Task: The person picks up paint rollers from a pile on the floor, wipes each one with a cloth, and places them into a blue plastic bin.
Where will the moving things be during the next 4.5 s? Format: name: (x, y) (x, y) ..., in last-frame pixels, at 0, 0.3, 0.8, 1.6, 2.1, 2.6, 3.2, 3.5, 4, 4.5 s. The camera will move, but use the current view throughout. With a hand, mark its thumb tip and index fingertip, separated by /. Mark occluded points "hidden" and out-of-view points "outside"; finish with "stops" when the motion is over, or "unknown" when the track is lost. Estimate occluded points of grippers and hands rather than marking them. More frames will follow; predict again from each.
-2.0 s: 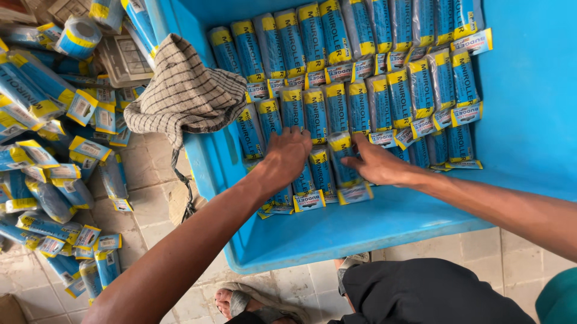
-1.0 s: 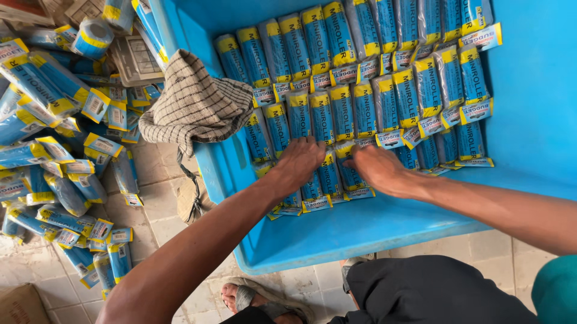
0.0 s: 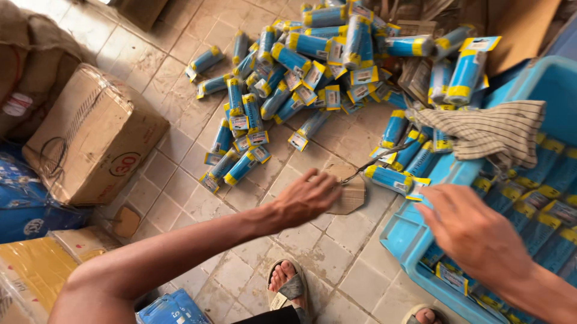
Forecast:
checkered cloth: (487, 131) (487, 131) (487, 131) (487, 131) (466, 113) (456, 149) (471, 142) (434, 152) (434, 148) (460, 126)
blue and yellow packaged paint roller: (311, 126) (311, 126) (319, 133) (363, 152) (384, 154) (374, 155) (387, 139) (387, 143) (386, 151) (379, 130)
left hand: (328, 196)/(339, 190) (298, 158)/(298, 150) (302, 161)/(309, 135) (330, 152)/(344, 138) (350, 153)/(365, 136) (367, 155)/(380, 147) (361, 137)/(375, 128) (361, 147)/(369, 144) (354, 146)/(370, 138) (345, 131)/(358, 122)
right hand: (420, 212)/(421, 194) (344, 162)/(343, 150) (317, 146)/(324, 123) (380, 159)/(364, 134) (473, 132)/(473, 121) (401, 167)/(378, 140) (439, 156)/(414, 136) (400, 172)/(373, 149) (436, 166)/(406, 140) (483, 154)/(465, 125)

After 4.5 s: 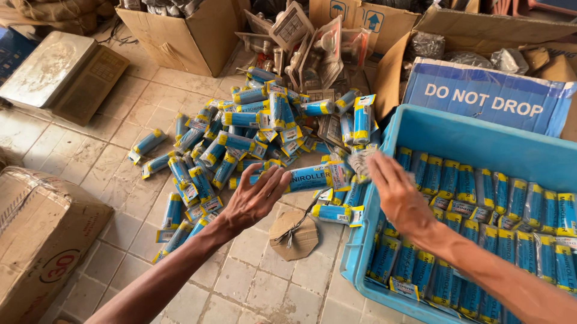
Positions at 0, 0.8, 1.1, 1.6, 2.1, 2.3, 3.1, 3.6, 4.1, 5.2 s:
checkered cloth: (365, 164) (387, 238) (394, 243) (441, 219) (364, 198) (360, 196) (406, 145) (377, 158) (382, 169) (382, 169)
blue and yellow packaged paint roller: (308, 178) (325, 201) (335, 206) (326, 204) (317, 193) (316, 195) (312, 204) (332, 211) (434, 234) (449, 296)
left hand: (281, 185)/(289, 175) (304, 213)/(307, 192) (314, 220)/(316, 198) (295, 213)/(304, 197) (288, 204)/(296, 190) (303, 212)/(310, 205) (280, 210)/(292, 201) (299, 218)/(311, 208) (425, 238)/(441, 213) (441, 274)/(451, 268)
right hand: (387, 181)/(369, 162) (354, 205)/(341, 186) (356, 196)/(354, 199) (403, 180)/(395, 168) (378, 199)/(361, 175) (352, 215)/(317, 200) (428, 169)/(409, 139) (371, 185)/(365, 161) (436, 255)/(430, 217) (459, 292)/(460, 286)

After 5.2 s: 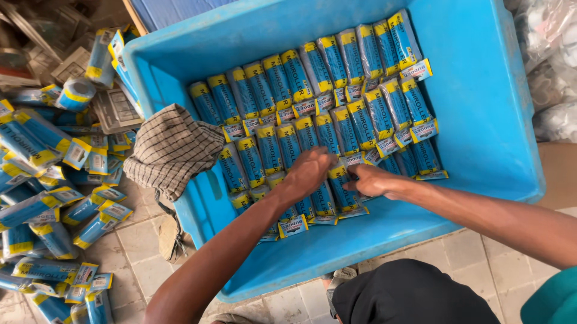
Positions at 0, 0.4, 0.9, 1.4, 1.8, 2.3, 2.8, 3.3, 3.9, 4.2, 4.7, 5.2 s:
checkered cloth: (171, 148) (171, 148) (171, 148) (171, 148) (171, 148) (171, 148) (171, 148) (171, 148) (171, 148) (171, 148) (153, 152) (85, 280)
blue and yellow packaged paint roller: (99, 226) (99, 226) (99, 226) (99, 226) (99, 226) (99, 226) (99, 226) (100, 232) (101, 291) (131, 293) (88, 313) (86, 309)
left hand: (330, 170)/(337, 157) (328, 162)/(330, 155) (323, 217)/(333, 180) (313, 208)/(327, 180) (322, 212)/(331, 197) outside/(160, 311) (125, 259)/(104, 245) (92, 245)/(84, 231) outside/(54, 306) outside/(93, 294) (74, 323)/(81, 294) (102, 287)/(107, 268)
right hand: (343, 185)/(348, 171) (342, 185)/(346, 176) (349, 192)/(335, 161) (343, 189)/(315, 175) (361, 193)/(336, 166) (205, 258)/(191, 253) (145, 237)/(117, 236) (134, 219)/(115, 214) (140, 242)/(155, 250) (158, 242)/(172, 254) (155, 187)/(154, 159) (113, 283)/(61, 274)

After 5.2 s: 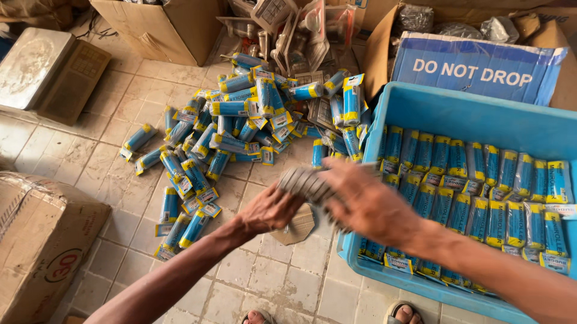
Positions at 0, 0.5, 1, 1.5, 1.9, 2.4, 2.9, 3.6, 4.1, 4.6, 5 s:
checkered cloth: (316, 186) (357, 176) (356, 188) (363, 185) (369, 205) (402, 236) (307, 161) (360, 179) (349, 166) (355, 164) (390, 143)
blue and yellow packaged paint roller: (313, 202) (309, 200) (306, 198) (303, 196) (308, 181) (323, 197) (312, 191) (307, 181) (304, 182) (304, 179) (305, 177)
left hand: (297, 202)/(304, 194) (293, 204)/(299, 198) (291, 208)/(294, 201) (286, 202)/(295, 192) (282, 196)/(288, 179) (289, 206)/(306, 194) (294, 207)/(306, 185) (282, 195)/(297, 181) (275, 193)/(285, 183) (284, 197)/(295, 188) (268, 187)/(282, 172)
right hand: (329, 200)/(316, 172) (332, 194)/(303, 173) (328, 213)/(302, 196) (349, 205)/(323, 192) (350, 197)/(338, 166) (346, 188)/(348, 201) (337, 189)/(313, 160) (356, 192)/(331, 177) (365, 177)/(344, 155) (337, 199)/(305, 185) (420, 125)/(419, 106)

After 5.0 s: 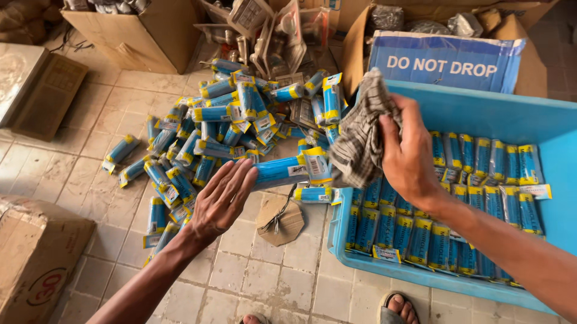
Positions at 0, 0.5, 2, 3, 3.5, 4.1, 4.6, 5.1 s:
checkered cloth: (362, 133) (340, 171) (340, 171) (340, 171) (340, 171) (340, 171) (340, 171) (335, 169)
blue and yellow packaged paint roller: (281, 172) (288, 182) (445, 254) hidden hidden hidden hidden hidden
blue and yellow packaged paint roller: (216, 149) (216, 149) (216, 149) (216, 149) (216, 149) (217, 158) (259, 183) (269, 184)
left hand: (246, 185)/(260, 169) (254, 196)/(267, 181) (444, 240)/(442, 233) (296, 231)/(296, 231) (196, 183)/(197, 173) (207, 162)/(203, 143) (233, 190)/(229, 167) (246, 198)/(245, 180)
right hand: (389, 114)/(386, 97) (391, 180)/(394, 172) (447, 252)/(448, 242) (396, 225)/(411, 232) (252, 194)/(242, 180) (242, 172)/(235, 153) (282, 175)/(275, 181) (326, 193)/(327, 161)

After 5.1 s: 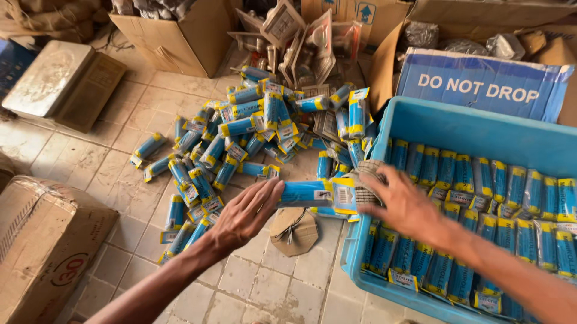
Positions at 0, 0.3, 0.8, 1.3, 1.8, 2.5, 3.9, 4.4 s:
checkered cloth: (368, 183) (378, 173) (342, 226) (347, 204) (347, 194) (331, 202) (426, 206) (366, 190)
blue and yellow packaged paint roller: (305, 193) (312, 217) (309, 218) (311, 217) (304, 197) hidden (311, 189) (303, 186)
left hand: (278, 204)/(281, 186) (282, 227)/(287, 208) (292, 230)/(305, 217) (283, 219)/(297, 210) (285, 207)/(297, 197) (285, 208)/(295, 193) (281, 197)/(290, 180) (273, 190)/(283, 181)
right hand: (359, 207)/(360, 174) (391, 177)/(390, 162) (355, 237)/(328, 222) (369, 210)/(348, 189) (376, 200)/(340, 182) (355, 212)/(319, 201) (403, 169)/(391, 166) (374, 198)/(367, 185)

